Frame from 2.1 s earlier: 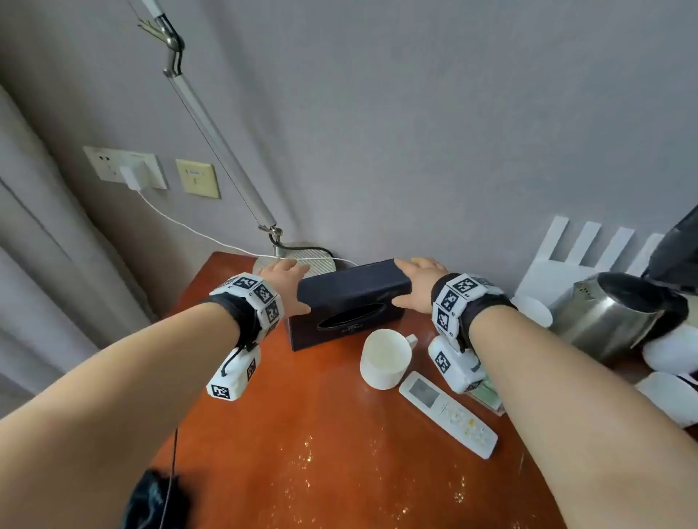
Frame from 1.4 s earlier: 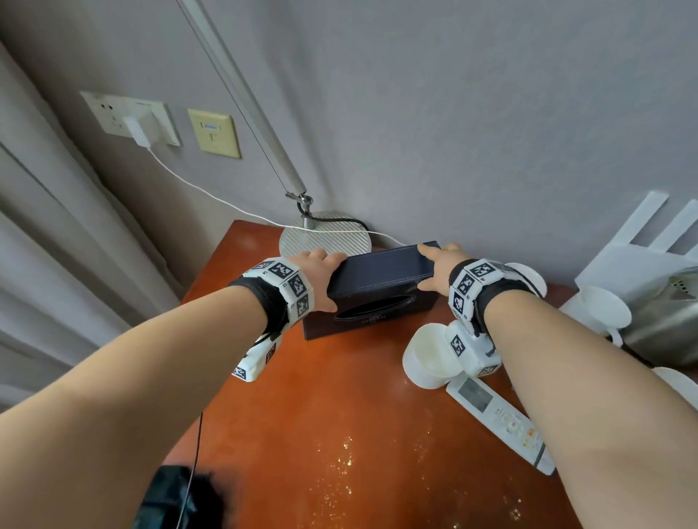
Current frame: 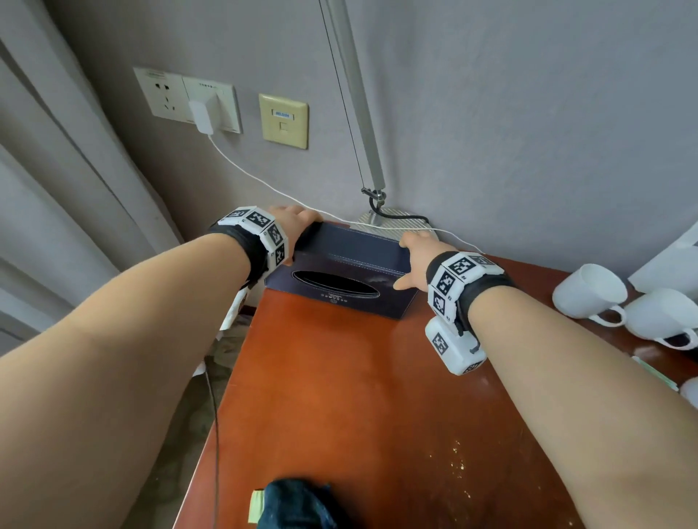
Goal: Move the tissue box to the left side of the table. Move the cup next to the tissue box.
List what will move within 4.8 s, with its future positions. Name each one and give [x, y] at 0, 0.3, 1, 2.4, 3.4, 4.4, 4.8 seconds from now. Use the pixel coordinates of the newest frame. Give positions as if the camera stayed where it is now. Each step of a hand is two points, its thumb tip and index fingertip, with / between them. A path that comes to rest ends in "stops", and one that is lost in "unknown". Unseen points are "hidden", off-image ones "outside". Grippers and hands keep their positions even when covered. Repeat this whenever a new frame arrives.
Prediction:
white mug: [530, 359] [530, 359] [530, 359] [550, 362] [334, 357] [284, 339] [293, 326]
white mug: [589, 292] [589, 292] [589, 292] [584, 298] [429, 357] [353, 342] [346, 332]
left hand: [285, 261]/[315, 216] [285, 262]/[315, 216] [457, 300]/[468, 226] [551, 386]/[547, 327] [335, 392]/[332, 316] [285, 360]/[284, 295] [285, 345]/[296, 282]
right hand: [394, 286]/[402, 245] [394, 290]/[402, 248] [538, 311]/[541, 257] [582, 311]/[585, 273] [427, 385]/[414, 309] [365, 361]/[366, 297] [358, 349]/[359, 303]

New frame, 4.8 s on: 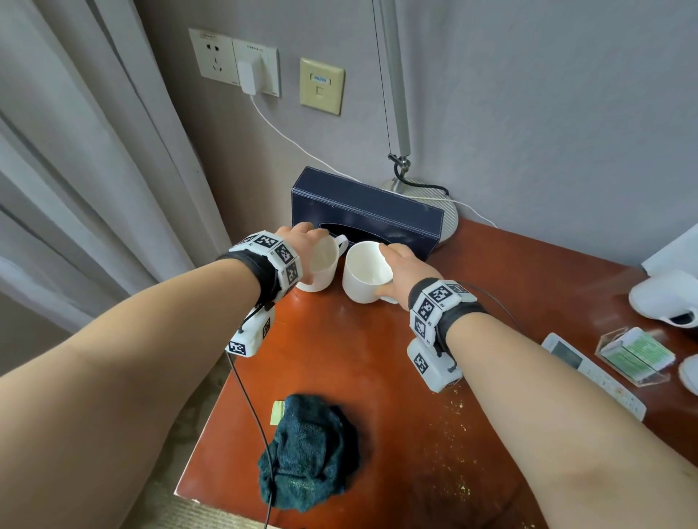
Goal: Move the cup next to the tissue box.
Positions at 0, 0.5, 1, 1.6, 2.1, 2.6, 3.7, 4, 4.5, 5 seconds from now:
white mug: [320, 263] [324, 257] [325, 258] [316, 249] stops
white mug: [689, 374] [689, 374] [689, 374] [689, 374] [689, 374] outside outside outside [628, 330] [361, 311]
white mug: outside outside outside outside outside outside outside outside outside [469, 348]
left hand: [310, 281]/[324, 229] [310, 272]/[326, 226] [312, 270]/[328, 222] [472, 296]/[484, 233] outside outside outside outside [668, 365]/[646, 277] [377, 341]/[367, 261]
right hand: [376, 291]/[379, 253] [385, 279]/[370, 238] [386, 278]/[370, 238] [505, 304]/[527, 239] outside outside outside outside outside [458, 373]/[472, 310]

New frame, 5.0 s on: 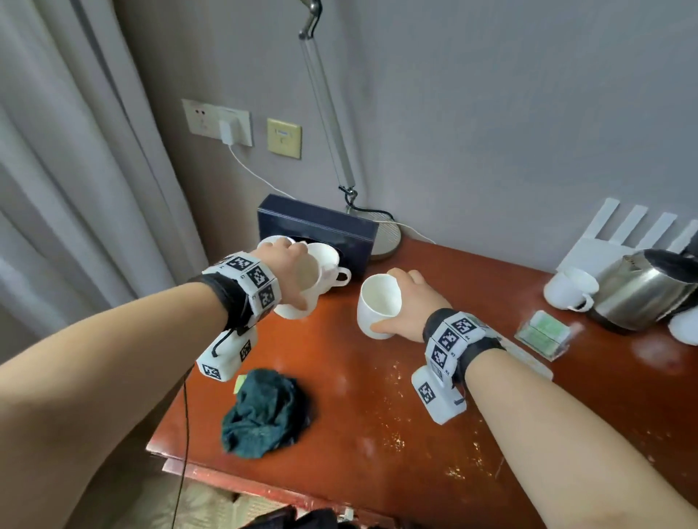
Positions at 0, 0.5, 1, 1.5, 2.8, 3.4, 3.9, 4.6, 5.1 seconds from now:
white mug: [300, 287] [263, 303] [270, 296] [271, 295] hidden [262, 289] stops
white mug: [380, 307] [313, 309] [310, 302] stops
white mug: [569, 289] [569, 289] [569, 289] [569, 289] [569, 289] [569, 289] [569, 289] [569, 292] [577, 307]
left hand: [310, 304]/[304, 250] [265, 318]/[256, 273] [273, 311]/[262, 269] [268, 310]/[262, 271] [323, 292]/[317, 236] [536, 325]/[539, 267] [654, 317]/[644, 275] [570, 305]/[591, 278] [585, 316]/[591, 286]
right hand: [373, 327]/[384, 283] [303, 327]/[320, 288] [306, 320]/[312, 274] [322, 319]/[314, 277] [358, 304]/[367, 250] [571, 349]/[596, 298] outside [697, 323]/outside [685, 320]/outside

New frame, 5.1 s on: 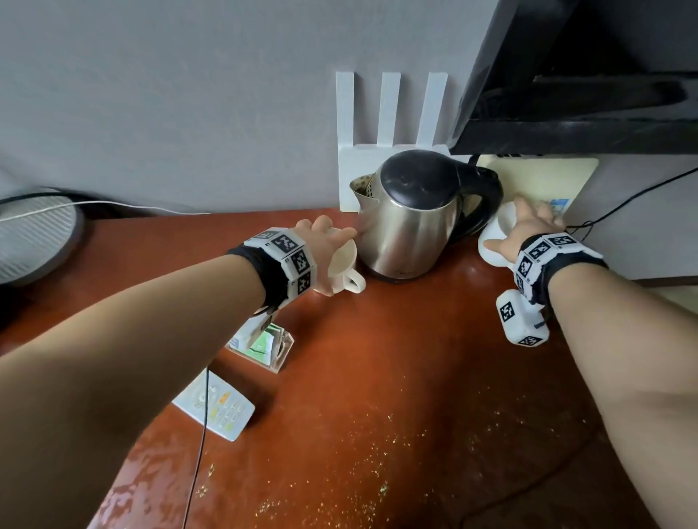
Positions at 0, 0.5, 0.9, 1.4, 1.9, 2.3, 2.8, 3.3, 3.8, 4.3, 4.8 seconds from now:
white mug: [340, 267] [359, 285] [331, 313] outside outside outside outside outside outside outside outside
white mug: [499, 235] [506, 285] [476, 304] [215, 369] outside outside outside outside outside outside outside
left hand: [329, 292]/[352, 231] [363, 320]/[362, 256] [341, 364]/[323, 263] [24, 479]/outside outside outside outside outside outside outside outside
right hand: [489, 244]/[518, 199] [501, 312]/[512, 250] [475, 354]/[481, 259] [196, 452]/[171, 307] outside outside outside outside outside outside outside

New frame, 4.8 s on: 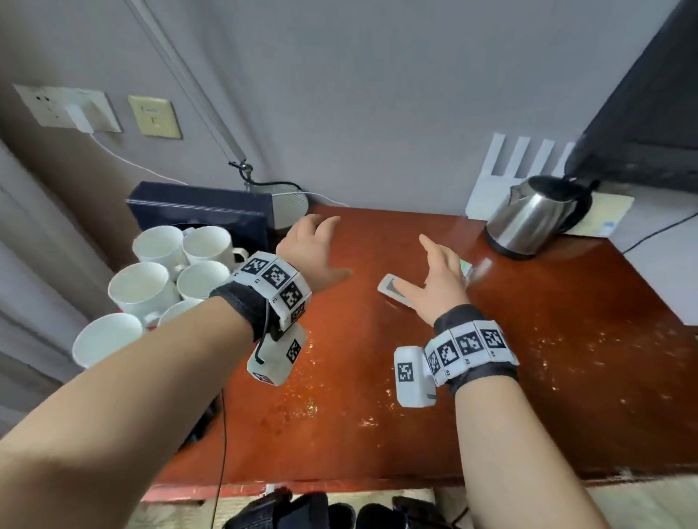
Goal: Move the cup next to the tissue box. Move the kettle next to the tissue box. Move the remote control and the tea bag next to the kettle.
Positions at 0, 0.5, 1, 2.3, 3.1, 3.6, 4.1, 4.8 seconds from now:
steel electric kettle: [532, 217] [532, 217] [520, 223] [391, 196] [322, 219] stops
white remote control: [397, 290] [397, 290] [397, 290] [397, 290] [397, 290] [397, 290] [397, 290] [421, 305]
clear holder of green tea bags: [467, 270] [467, 270] [467, 270] [467, 270] [467, 270] [467, 270] [467, 270] [448, 269]
left hand: [352, 267]/[336, 211] [503, 224]/[485, 186] [529, 213]/[511, 178] [393, 201]/[372, 146] [311, 223]/[293, 177] [311, 222]/[291, 174] [333, 208]/[315, 155] [426, 312]/[434, 288]
right hand: [395, 277]/[419, 234] [574, 218]/[593, 185] [573, 212]/[577, 187] [441, 185]/[441, 171] [356, 205]/[357, 193] [355, 205]/[354, 192] [399, 202]/[397, 187] [452, 289]/[442, 250]

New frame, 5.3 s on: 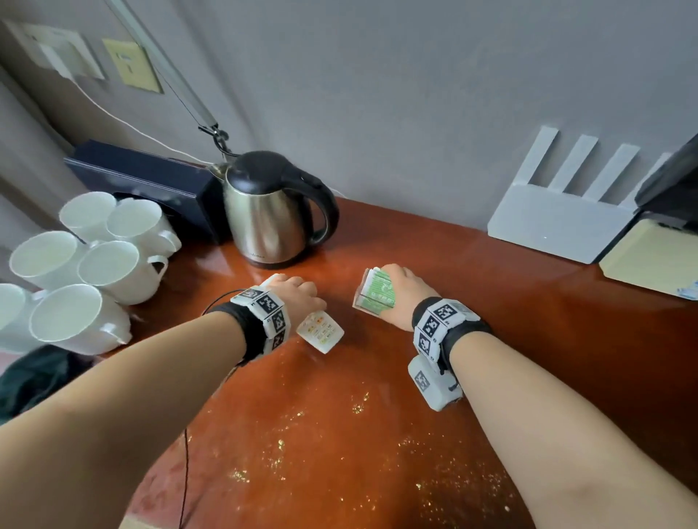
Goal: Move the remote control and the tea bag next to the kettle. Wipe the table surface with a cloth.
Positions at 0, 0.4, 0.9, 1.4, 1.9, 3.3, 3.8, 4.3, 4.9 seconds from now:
white remote control: [305, 317] [234, 300] [217, 299] [207, 282] [199, 271] [194, 279] stops
clear holder of green tea bags: [375, 292] [289, 281] [273, 283] [274, 291] [237, 285] [236, 275] stops
dark green cloth: [38, 377] [38, 377] [38, 377] [38, 377] [38, 377] [38, 377] [37, 427] [96, 418] [143, 422]
left hand: [298, 333]/[328, 305] [216, 315]/[258, 296] [206, 317]/[234, 299] [189, 327]/[220, 296] [188, 307]/[202, 271] [16, 399]/[15, 349] [16, 433]/[32, 390] [58, 428]/[81, 360] [106, 435]/[111, 368]
right hand: [376, 312]/[381, 273] [297, 301]/[307, 269] [269, 310]/[289, 258] [268, 315]/[284, 266] [233, 304]/[248, 276] [129, 371]/[142, 324] [30, 426]/[77, 380] [87, 396]/[119, 364] [111, 437]/[124, 396]

